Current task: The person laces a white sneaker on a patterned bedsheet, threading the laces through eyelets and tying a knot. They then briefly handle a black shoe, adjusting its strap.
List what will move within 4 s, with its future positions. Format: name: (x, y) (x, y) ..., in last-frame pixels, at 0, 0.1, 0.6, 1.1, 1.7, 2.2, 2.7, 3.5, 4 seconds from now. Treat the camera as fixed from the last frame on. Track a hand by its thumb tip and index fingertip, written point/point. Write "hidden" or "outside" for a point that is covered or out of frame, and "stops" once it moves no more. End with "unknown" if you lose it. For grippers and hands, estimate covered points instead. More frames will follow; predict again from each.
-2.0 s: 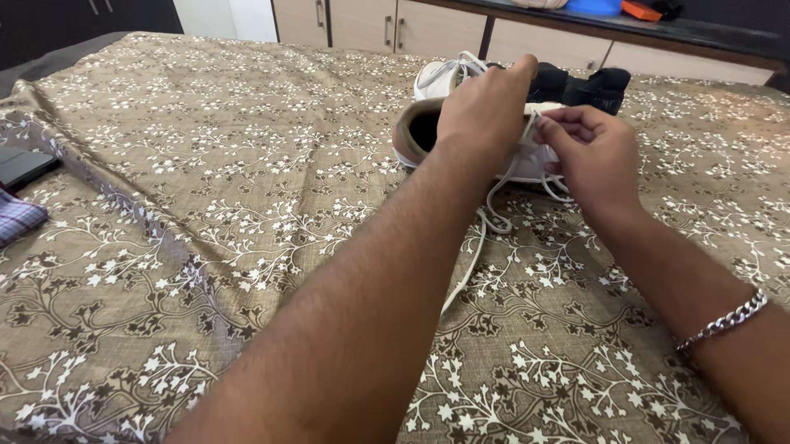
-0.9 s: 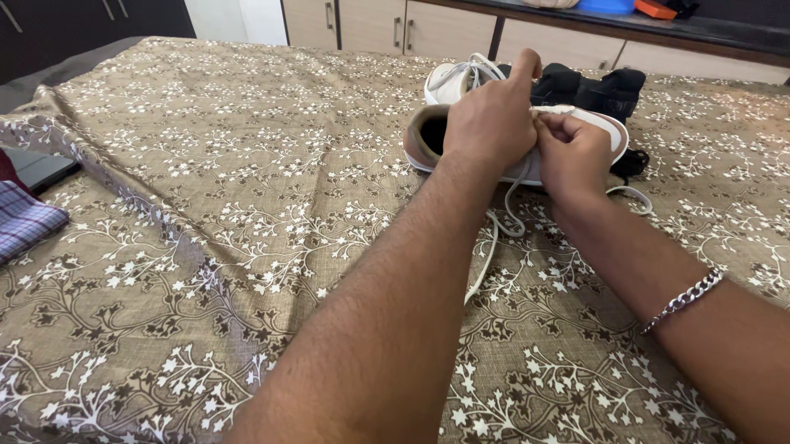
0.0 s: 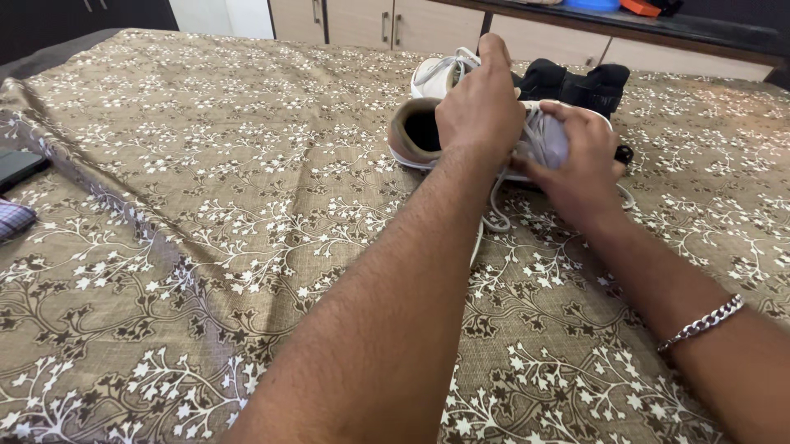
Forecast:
white sneaker with brown trim: (521, 138) (523, 137) (506, 138) (496, 142) (504, 145) (499, 143) stops
white shoelace: (501, 183) (504, 179) (521, 134) stops
left hand: (503, 95)/(492, 59) (506, 90)/(484, 49) (414, 69)/(388, 60) (321, 101)/(289, 93) (529, 89)/(505, 73) (467, 68)/(474, 55) (358, 68)/(350, 71) (496, 87)/(477, 84) (440, 62)/(416, 55)
right hand: (508, 163)/(545, 108) (507, 168)/(546, 106) (514, 174)/(545, 111) stops

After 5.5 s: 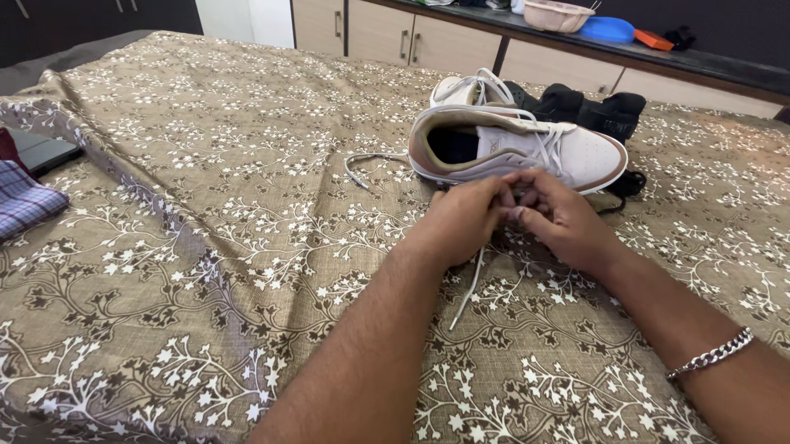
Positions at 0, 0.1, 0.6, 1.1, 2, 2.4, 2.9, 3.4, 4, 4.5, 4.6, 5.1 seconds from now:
white sneaker with brown trim: (516, 150) (516, 150) (516, 150) (516, 150) (516, 150) (516, 150) (516, 150) (516, 150) (516, 150) (529, 157) (532, 158) (520, 164)
white shoelace: (533, 155) (530, 156) (535, 167) (539, 175) (540, 193) (525, 184) (539, 173) (507, 157) (525, 168) (546, 185) (542, 179) (529, 193)
left hand: (501, 210)/(502, 202) (504, 189)/(506, 188) (509, 191)/(497, 182) (522, 180)/(533, 183) (497, 156)/(507, 149) (529, 214)/(519, 175) (496, 157)/(498, 151) (490, 173)/(484, 154) (517, 204)/(506, 163) (509, 134)/(512, 108) (517, 124)/(529, 88) (520, 121)/(533, 80)
right hand: (515, 215)/(504, 182) (508, 219)/(504, 184) (588, 150)/(572, 165) (639, 143)/(648, 134) (664, 133)/(643, 142) (533, 186)/(526, 175) (610, 168)/(584, 184) (558, 165)/(523, 194) (555, 157)/(544, 154) (562, 140)/(555, 128) (554, 137)/(555, 126) (530, 137)/(546, 136)

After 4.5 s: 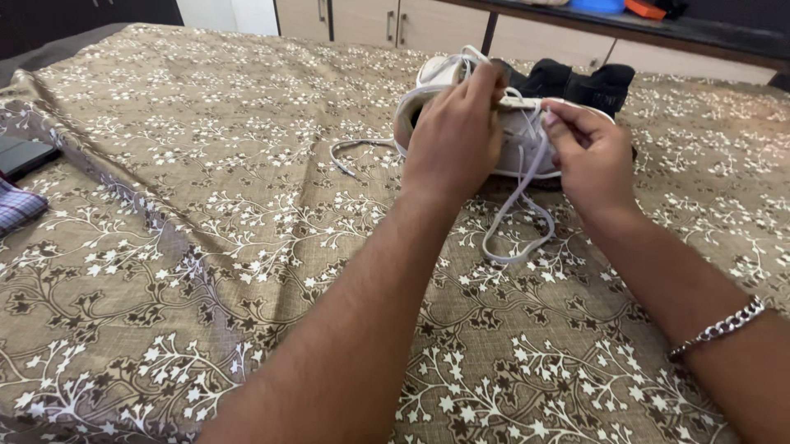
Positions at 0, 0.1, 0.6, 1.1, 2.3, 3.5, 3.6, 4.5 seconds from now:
white shoelace: (533, 166) (528, 161) (517, 175) (518, 173) (511, 167) (509, 139) (508, 138) (389, 85)
left hand: (493, 115)/(494, 88) (501, 105)/(511, 66) (505, 101)/(515, 59) (510, 94)/(506, 61) (496, 79)/(490, 49) (482, 107)/(467, 105) (483, 88)/(474, 88) (154, 73)/(172, 64)
right hand: (547, 119)/(540, 107) (539, 117)/(539, 105) (515, 118)/(531, 116) (515, 109)/(533, 116) (513, 112)/(536, 109) (515, 160)/(543, 110) (515, 159)/(541, 109) (522, 150)/(541, 115)

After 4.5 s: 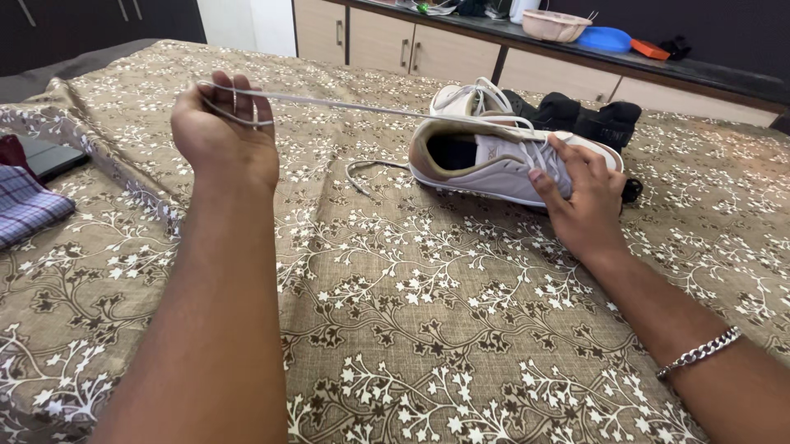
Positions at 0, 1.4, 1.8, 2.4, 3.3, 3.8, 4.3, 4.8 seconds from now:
white shoelace: (407, 112) (490, 134) (494, 129) (576, 149) (550, 150) (541, 153) (534, 160) (534, 162)
left hand: (191, 92)/(209, 86) (301, 36)/(298, 42) outside/(624, 5) (539, 162)/(537, 168) (540, 156)/(537, 136) (493, 171)/(505, 153) (492, 184)/(503, 184) (504, 185)/(512, 190)
right hand: (532, 178)/(551, 145) (549, 171)/(569, 149) (510, 203)/(503, 171) (681, 150)/(669, 131) (556, 157)/(539, 163) (559, 159)/(556, 157) (532, 180)/(536, 174) (535, 184)/(538, 177)

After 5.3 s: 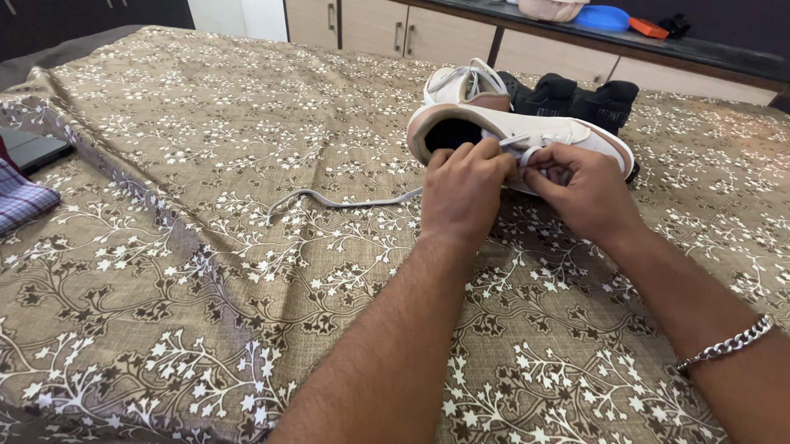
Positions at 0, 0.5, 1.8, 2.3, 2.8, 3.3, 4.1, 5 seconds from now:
white shoelace: (528, 150) (520, 144) (509, 173) (509, 179) (494, 193) (511, 163) (477, 259) (521, 197)
left hand: (503, 170)/(506, 177) (497, 167)/(504, 167) (469, 163)/(483, 152) (460, 168)/(491, 149) (454, 165)/(484, 149) (498, 167)/(484, 154) (513, 170)/(496, 175) (527, 247)/(514, 238)
right hand: (528, 177)/(530, 166) (526, 171)/(520, 159) (498, 205)/(497, 210) (517, 172)/(516, 186) (485, 242)/(480, 240) (519, 169)/(508, 186) (485, 255)/(482, 250) (520, 175)/(511, 180)

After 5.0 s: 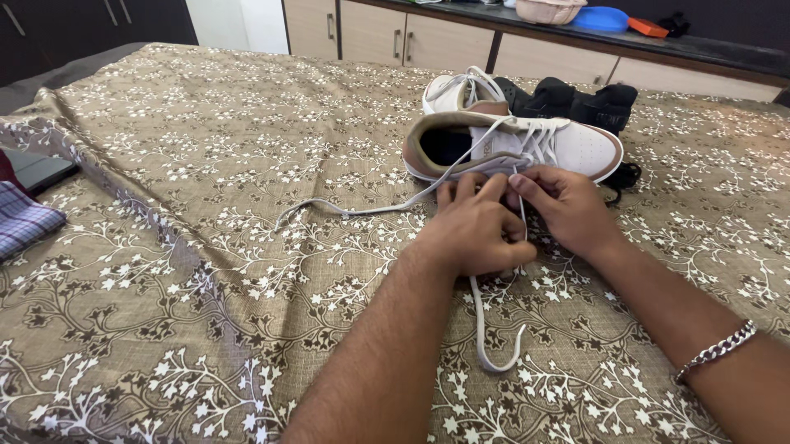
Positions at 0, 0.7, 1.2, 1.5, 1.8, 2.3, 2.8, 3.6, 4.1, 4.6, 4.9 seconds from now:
white shoelace: (521, 203) (511, 197) (511, 190) (510, 197) (509, 197) (520, 177) (553, 164) (530, 187) (546, 160) (522, 175) (517, 170)
left hand: (527, 255)/(515, 245) (508, 217)/(491, 175) (477, 171)/(459, 153) (466, 158)/(459, 164) (475, 140)/(463, 146) (528, 184)/(518, 175) (508, 174)/(497, 166) (541, 206)/(536, 157) (524, 187)/(518, 179) (524, 169)/(529, 184) (518, 163)/(532, 167)
right hand: (519, 182)/(510, 187) (512, 205)/(515, 205) (503, 197)/(510, 198) (508, 197)/(504, 214) (512, 195)/(519, 193) (544, 161)/(517, 176) (648, 130)/(621, 127) (568, 154)/(538, 157) (603, 147)/(580, 131) (626, 133)/(616, 137) (515, 207)/(513, 203)

